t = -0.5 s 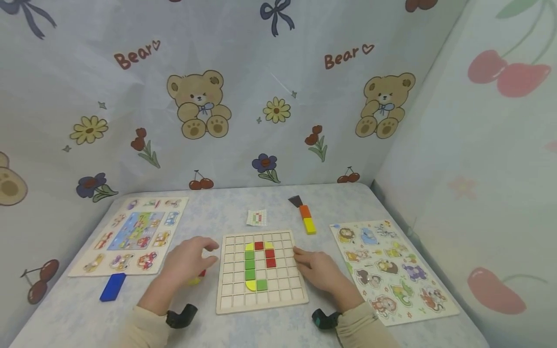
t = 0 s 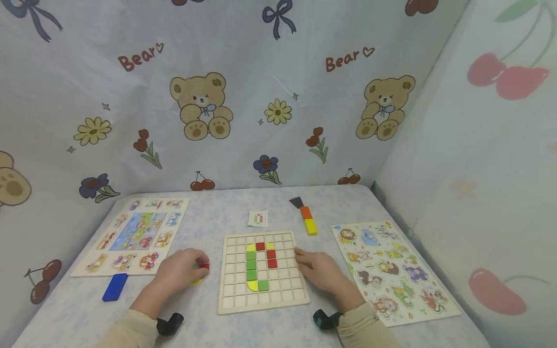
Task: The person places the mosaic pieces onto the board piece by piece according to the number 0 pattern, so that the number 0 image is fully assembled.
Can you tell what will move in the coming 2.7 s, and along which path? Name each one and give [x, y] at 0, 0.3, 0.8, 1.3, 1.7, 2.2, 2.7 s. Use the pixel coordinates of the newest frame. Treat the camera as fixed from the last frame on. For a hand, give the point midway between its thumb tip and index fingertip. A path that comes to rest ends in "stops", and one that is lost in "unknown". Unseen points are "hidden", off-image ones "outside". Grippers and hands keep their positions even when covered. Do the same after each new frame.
red square mosaic piece: [205, 267] [228, 261] [274, 274] stops
left hand: [210, 272] [236, 266] [280, 281] [278, 280] [240, 266] [198, 277] [206, 283]

